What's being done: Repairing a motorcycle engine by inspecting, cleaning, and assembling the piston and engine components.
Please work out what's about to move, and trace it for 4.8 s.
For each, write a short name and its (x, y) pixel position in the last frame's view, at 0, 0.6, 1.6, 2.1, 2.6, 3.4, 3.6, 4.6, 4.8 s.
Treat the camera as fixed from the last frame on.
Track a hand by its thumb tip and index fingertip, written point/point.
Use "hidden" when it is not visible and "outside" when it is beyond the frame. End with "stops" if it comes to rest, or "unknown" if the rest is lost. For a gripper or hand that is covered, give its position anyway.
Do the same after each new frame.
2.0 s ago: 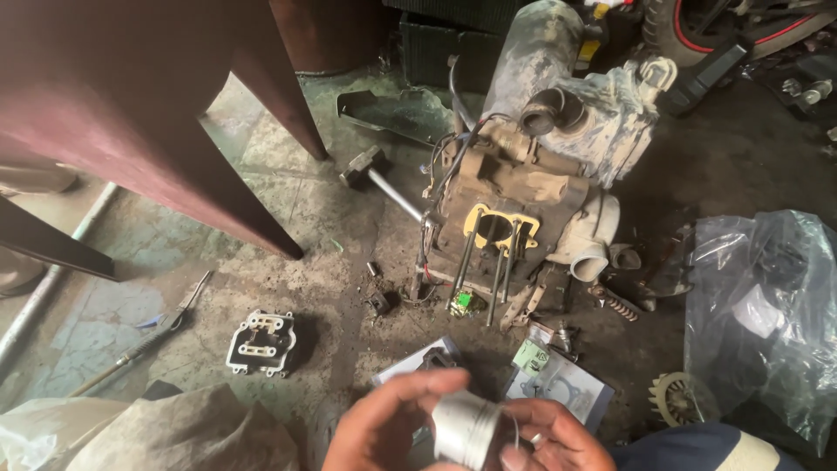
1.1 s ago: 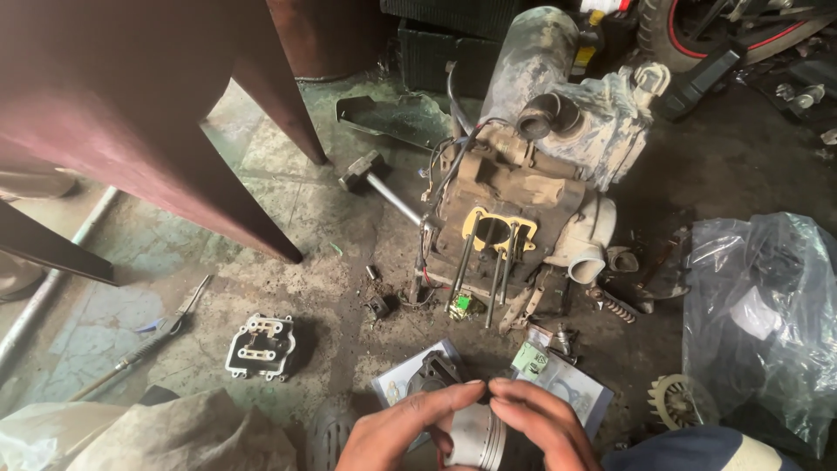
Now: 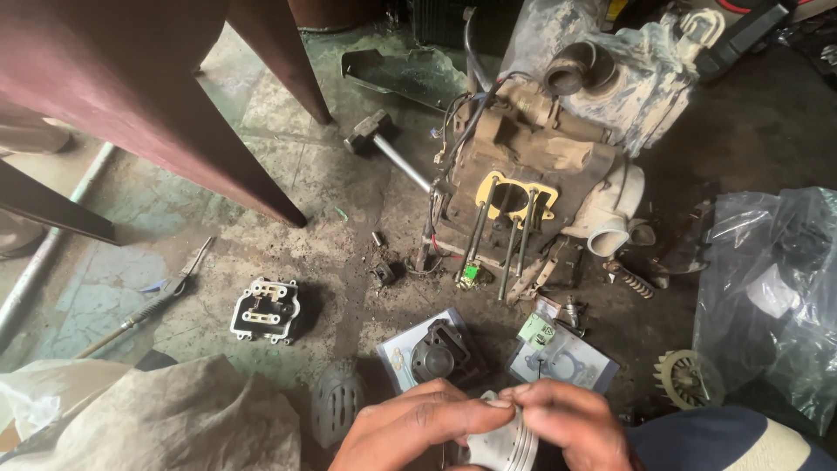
silver piston: (502, 438) (504, 432) (458, 424) (453, 407) (427, 395) (464, 398) (467, 399) (472, 405) (402, 384)
left hand: (473, 465)/(495, 412) (481, 446)/(492, 378) (455, 383)/(447, 335) (445, 378)/(430, 334) (396, 340)/(406, 318) (426, 347)/(454, 342) (429, 347)/(457, 341) (438, 353)/(454, 344) (372, 344)/(384, 334)
right hand: (536, 451)/(534, 415) (548, 427)/(520, 396) (460, 441)/(468, 402) (515, 382)/(526, 350) (568, 456)/(570, 407) (523, 416)/(504, 379) (510, 420)/(501, 382) (521, 445)/(545, 393) outside

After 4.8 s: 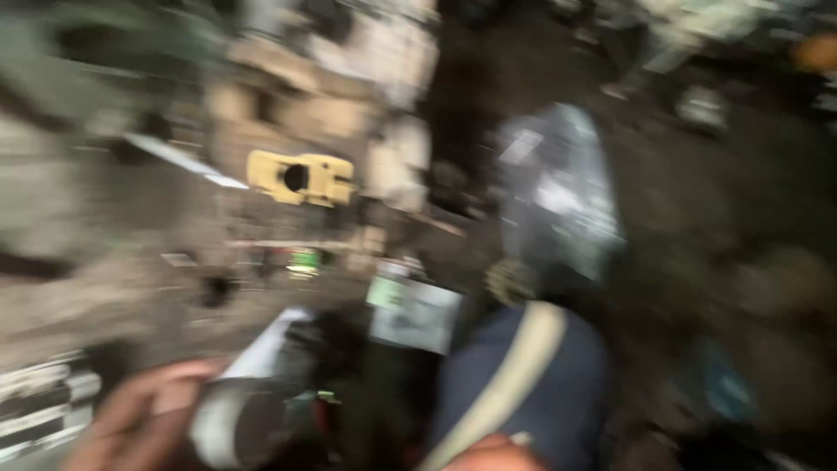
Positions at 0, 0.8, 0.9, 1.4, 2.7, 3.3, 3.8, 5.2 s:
silver piston: (239, 424) (228, 407) (229, 410) hidden (266, 450) (267, 455) (269, 459) (275, 370)
dark piston ring: hidden (589, 386) (588, 379) (532, 354) (309, 364) hidden hidden (329, 358)
left hand: (184, 398)/(200, 380) (172, 388)/(184, 380) (174, 390)/(186, 380) (248, 401)/(243, 385) (270, 385)/(286, 367) (254, 389)/(267, 377) (272, 437)/(278, 390) (285, 402)/(261, 345)
right hand: (558, 441)/(568, 402) (609, 383)/(606, 376) (609, 372)/(603, 365) (573, 350)/(568, 337) (347, 352)/(343, 330) (615, 325)/(606, 314) (627, 358)/(619, 328) (344, 399)/(347, 380)

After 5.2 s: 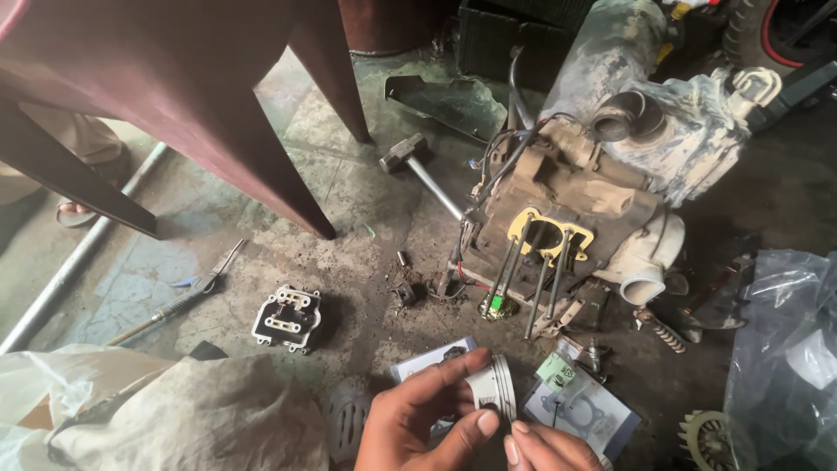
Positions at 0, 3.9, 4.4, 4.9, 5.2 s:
silver piston: (488, 390) hidden hidden outside outside

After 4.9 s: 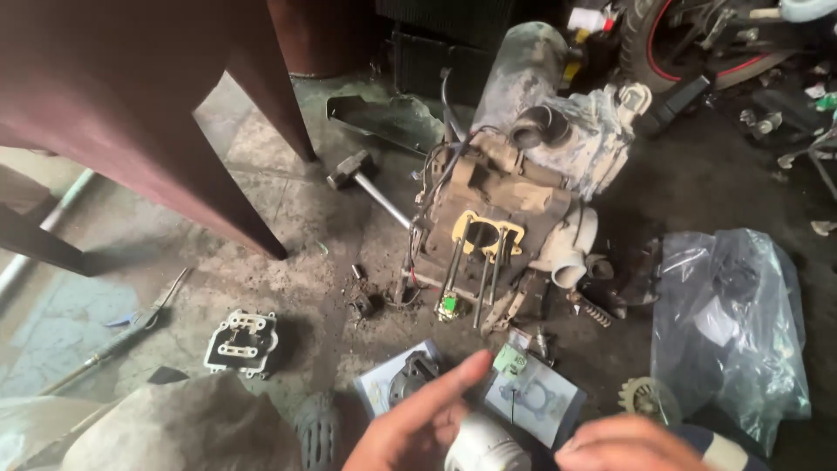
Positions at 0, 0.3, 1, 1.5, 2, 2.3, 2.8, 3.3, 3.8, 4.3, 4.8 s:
silver piston: (485, 447) (498, 461) outside outside outside (494, 470) (485, 445) (477, 446) (470, 433) (476, 454) (468, 440)
left hand: (456, 459)/(479, 369) (472, 467)/(489, 400) outside/(506, 421) outside/(505, 415) outside/(496, 412) outside/(495, 412) (484, 468)/(473, 385) (474, 458)/(466, 388) (434, 414)/(455, 372) (450, 424)/(480, 398) (437, 427)/(449, 387)
right hand: outside/(587, 451) outside/(542, 442) outside/(527, 444) outside/(515, 437) outside/(513, 433) outside/(511, 432) outside/(502, 410) outside/(493, 410) outside/(512, 447) outside outside/(510, 425)

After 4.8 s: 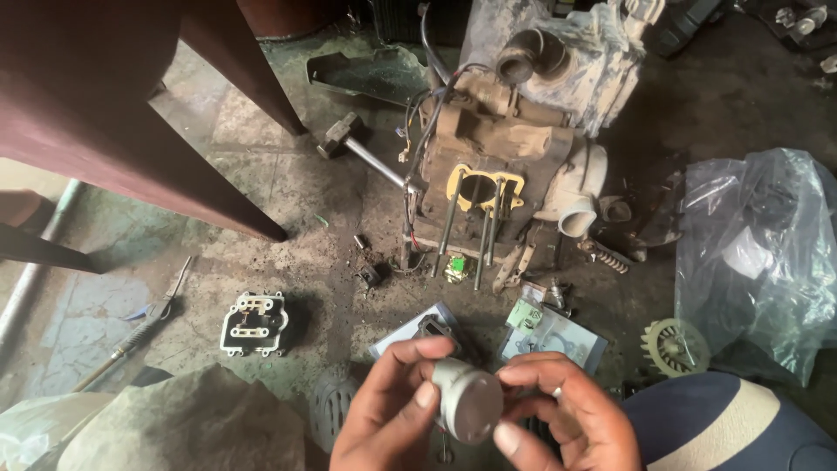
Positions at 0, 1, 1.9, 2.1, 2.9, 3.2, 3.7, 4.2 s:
silver piston: (467, 400) (483, 414) (480, 419) (485, 406) (484, 403) (485, 406) (490, 411) (481, 414)
left hand: (431, 391)/(444, 347) (478, 446)/(481, 399) (496, 458)/(478, 390) (490, 455)/(484, 380) (464, 430)/(462, 355) (464, 433)/(462, 356) (470, 438)/(466, 359) (466, 401)/(456, 348)
right hand: (499, 430)/(511, 381) (500, 435)/(505, 384) (498, 446)/(500, 381) (498, 443)/(500, 370) (500, 448)/(502, 369) (501, 450)/(501, 372) (501, 446)/(509, 384) (490, 448)/(498, 388)

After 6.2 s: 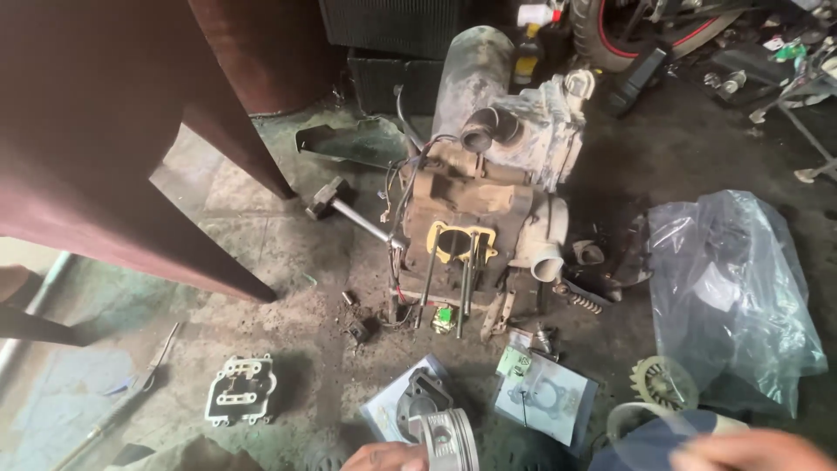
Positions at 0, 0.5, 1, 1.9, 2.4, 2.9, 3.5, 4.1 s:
silver piston: (445, 440) (454, 440) (444, 447) (439, 429) (433, 429) (423, 413) (421, 420) (414, 439)
thin metal piston ring: (643, 436) hidden hidden (466, 423) (463, 427) (445, 425) (426, 427) (434, 444)
left hand: (413, 460)/(418, 449) outside/(421, 452) outside/(438, 457) (417, 462)/(435, 436) (449, 459)/(436, 463) (426, 429)/(395, 402) (395, 433)/(382, 394) (397, 468)/(372, 399)

